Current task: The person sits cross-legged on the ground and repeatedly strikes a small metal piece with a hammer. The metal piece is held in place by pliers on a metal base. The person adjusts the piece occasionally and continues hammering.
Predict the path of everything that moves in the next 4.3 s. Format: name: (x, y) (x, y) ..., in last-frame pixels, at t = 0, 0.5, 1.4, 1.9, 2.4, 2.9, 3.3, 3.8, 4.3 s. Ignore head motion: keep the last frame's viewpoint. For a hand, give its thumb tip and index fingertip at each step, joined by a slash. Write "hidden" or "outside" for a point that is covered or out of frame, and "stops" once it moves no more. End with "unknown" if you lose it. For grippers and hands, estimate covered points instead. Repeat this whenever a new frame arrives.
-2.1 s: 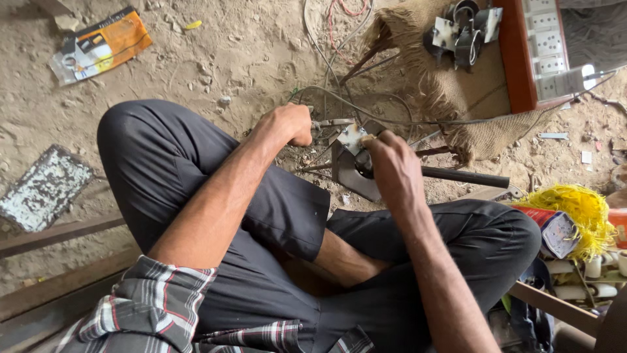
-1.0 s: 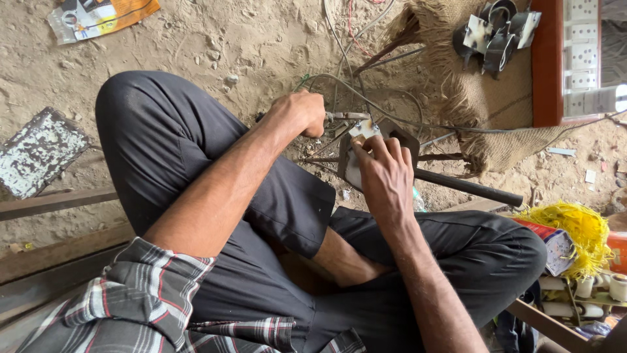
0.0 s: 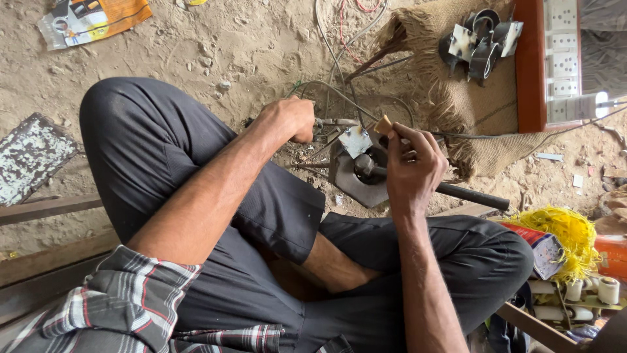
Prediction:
ball-peen hammer with dark handle: (439, 187) (439, 187) (439, 187) (431, 182) (406, 159) (404, 159) (414, 153) (428, 143) (416, 162)
small square metal plate piece: (355, 141) (351, 137) (350, 135) (343, 136) (343, 136) (342, 135) (342, 135) (344, 135) hidden
flat brown scrap piece: (384, 126) (352, 151) (351, 142) stops
left hand: (302, 137)/(292, 125) (298, 136)/(294, 128) (299, 135)/(294, 129) (298, 134)/(288, 124) (299, 135)/(291, 127) (297, 134)/(289, 126) (290, 131)/(287, 130) (293, 132)/(291, 129) (295, 132)/(290, 126)
right hand: (394, 136)/(398, 128) (358, 159)/(361, 150) (354, 161)/(360, 136) (396, 182)/(416, 177) (393, 162)/(397, 144) (392, 162)/(394, 144) (404, 154)/(409, 143) (425, 148)/(424, 139) (401, 158)/(408, 154)

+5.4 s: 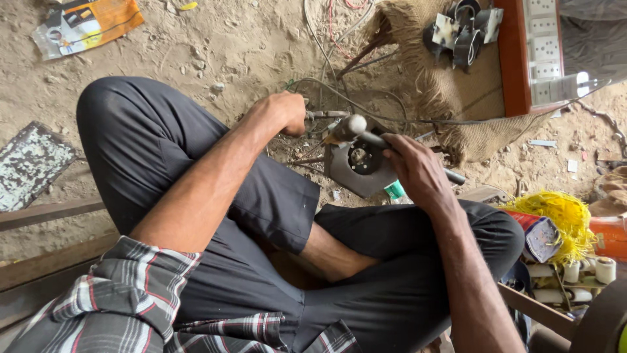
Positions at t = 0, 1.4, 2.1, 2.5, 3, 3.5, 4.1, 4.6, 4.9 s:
ball-peen hammer with dark handle: (398, 149) (410, 148) (399, 149) (403, 148) (415, 158) (441, 165) (431, 157) stops
small square metal plate piece: hidden (345, 140) (343, 139) (344, 140) (341, 135) (338, 129) (343, 128) (338, 130) (338, 131)
flat brown scrap piece: (334, 137) (334, 137) (334, 137) (334, 137) (334, 137) (334, 137) (352, 134) (401, 118) (411, 124)
left hand: (293, 128)/(285, 125) (293, 132)/(285, 128) (289, 133)/(281, 126) (294, 134)/(283, 124) (289, 131)/(282, 129) (283, 131)/(280, 130) stops
right hand: (385, 151)/(384, 136) (393, 149)/(398, 136) (383, 147)/(388, 135) (387, 147)/(388, 136) (396, 161)/(398, 146) (410, 170)/(417, 152) (332, 170)/(345, 131) (397, 134)/(406, 119) (413, 128)/(408, 123)

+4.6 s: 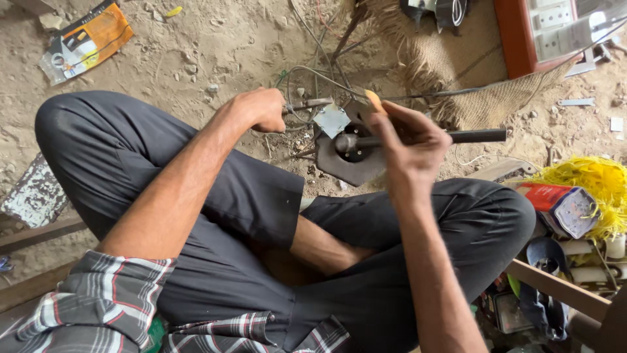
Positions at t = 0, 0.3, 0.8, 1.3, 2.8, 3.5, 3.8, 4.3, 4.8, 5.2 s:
ball-peen hammer with dark handle: (419, 139) (419, 139) (419, 139) (420, 151) (399, 142) (393, 141) (394, 139) stops
metal pliers: (290, 108) (289, 109) (293, 109) (290, 110) (279, 107) (278, 109) (276, 109) stops
small square metal plate piece: (331, 121) (331, 121) (334, 121) (335, 124) (320, 124) (315, 125) (315, 126) (314, 127) (310, 125) (310, 122)
flat brown scrap piece: (375, 103) (391, 108) (483, 48) (464, 55) stops
left hand: (270, 126)/(265, 125) (274, 126)/(268, 124) (278, 125)/(275, 121) (273, 125)/(265, 124) (272, 122)/(272, 117) (266, 123)/(274, 110) (268, 125)/(272, 117) (268, 122)/(270, 117) (265, 124)/(264, 120) (266, 122)/(271, 116)
right hand: (373, 122)/(383, 104) (392, 112)/(389, 107) (480, 58)/(510, 36) (371, 139)/(414, 156) (375, 118)/(385, 143) (375, 119)/(380, 141) (375, 115)/(384, 143) (374, 114)/(384, 146) (372, 113)/(379, 146) (372, 113)/(375, 144)

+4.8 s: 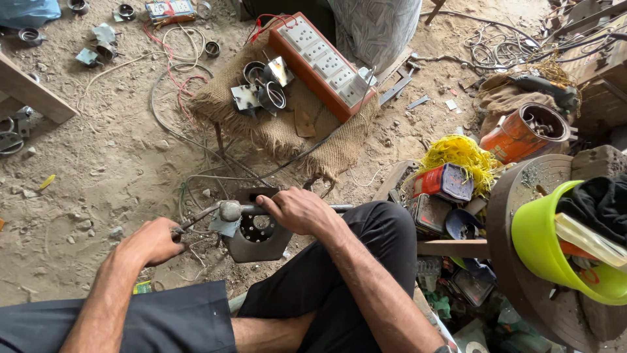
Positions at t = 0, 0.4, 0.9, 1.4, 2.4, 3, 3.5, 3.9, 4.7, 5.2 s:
ball-peen hammer with dark handle: (286, 209) (285, 208) (284, 209) (283, 210) (283, 203) (285, 203) (301, 207) (304, 199) (279, 197) (278, 202)
metal pliers: (181, 228) (182, 226) (183, 228) (181, 227) (181, 223) (193, 218) (198, 218) (199, 223) (181, 238) (177, 238)
small square metal plate piece: (224, 225) (224, 222) (230, 221) (227, 222) (222, 217) (246, 205) (252, 202) (237, 207) (222, 226) (222, 226)
right hand: (259, 199)/(283, 218) (260, 198)/(280, 218) (257, 198)/(283, 217) (257, 199)/(280, 216) (259, 193)/(282, 213) (274, 196)/(265, 183) (273, 198)/(290, 200) (284, 181)/(305, 201) (270, 181)/(276, 202) (263, 187)/(275, 206)

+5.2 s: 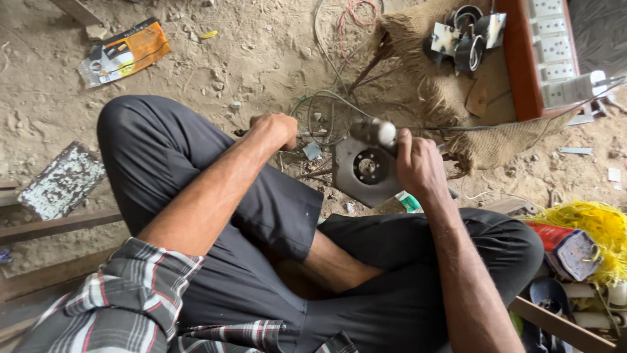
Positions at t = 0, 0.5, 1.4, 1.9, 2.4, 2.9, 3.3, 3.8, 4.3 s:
ball-peen hammer with dark handle: (409, 155) (407, 153) (415, 170) (420, 172) (418, 177) (418, 171) (416, 176) (415, 171) (414, 171)
metal pliers: (289, 135) (291, 136) (290, 137) (280, 131) (280, 144) (291, 151) (292, 147) (288, 148) (293, 151)
left hand: (290, 149)/(277, 143) (295, 149)/(280, 143) (289, 144)/(277, 139) (285, 145)/(275, 134) (292, 152)/(277, 132) (287, 158)/(277, 147) (295, 161)/(284, 148) (294, 164)/(286, 133) (289, 154)/(287, 155)
right hand: (403, 133)/(397, 158) (401, 141)/(406, 127) (391, 145)/(402, 163) (395, 145)/(405, 171) (394, 158)/(402, 172) (392, 156)/(398, 160) (393, 161)/(397, 159) (390, 154)/(397, 164) (389, 153)/(397, 166)

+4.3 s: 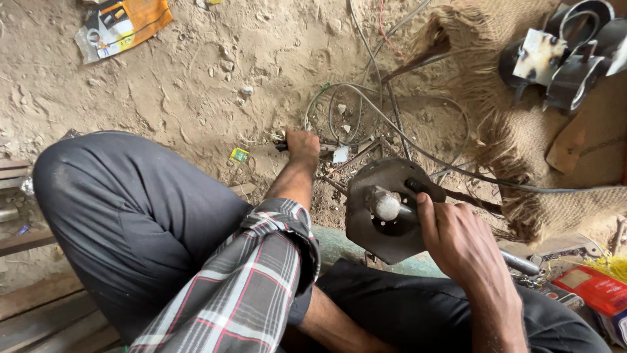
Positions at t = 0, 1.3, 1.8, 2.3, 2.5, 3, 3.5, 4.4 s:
ball-peen hammer with dark handle: (453, 233) (500, 240) (512, 230) (495, 226) (477, 225) (477, 217) (476, 236) (482, 225)
metal pliers: (310, 147) (324, 104) (347, 168) (336, 171) (338, 168) (342, 167) (338, 150) (334, 146)
small square metal plate piece: (341, 154) (391, 113) (423, 189) (400, 203) (402, 200) (405, 198) (399, 178) (396, 172)
left hand: (305, 149)/(303, 151) (294, 127)/(292, 125) (332, 189)/(340, 170) (313, 187)/(313, 180) (315, 183)/(313, 178) (319, 183)/(318, 178) (319, 174)/(323, 152) (314, 170)/(321, 145)
right hand: (421, 204)/(430, 217) (490, 196)/(480, 230) (523, 193)/(501, 219) (495, 192)/(486, 209) (467, 189)/(469, 210) (467, 194)/(473, 194) (477, 201)/(459, 215) (469, 188)/(473, 223)

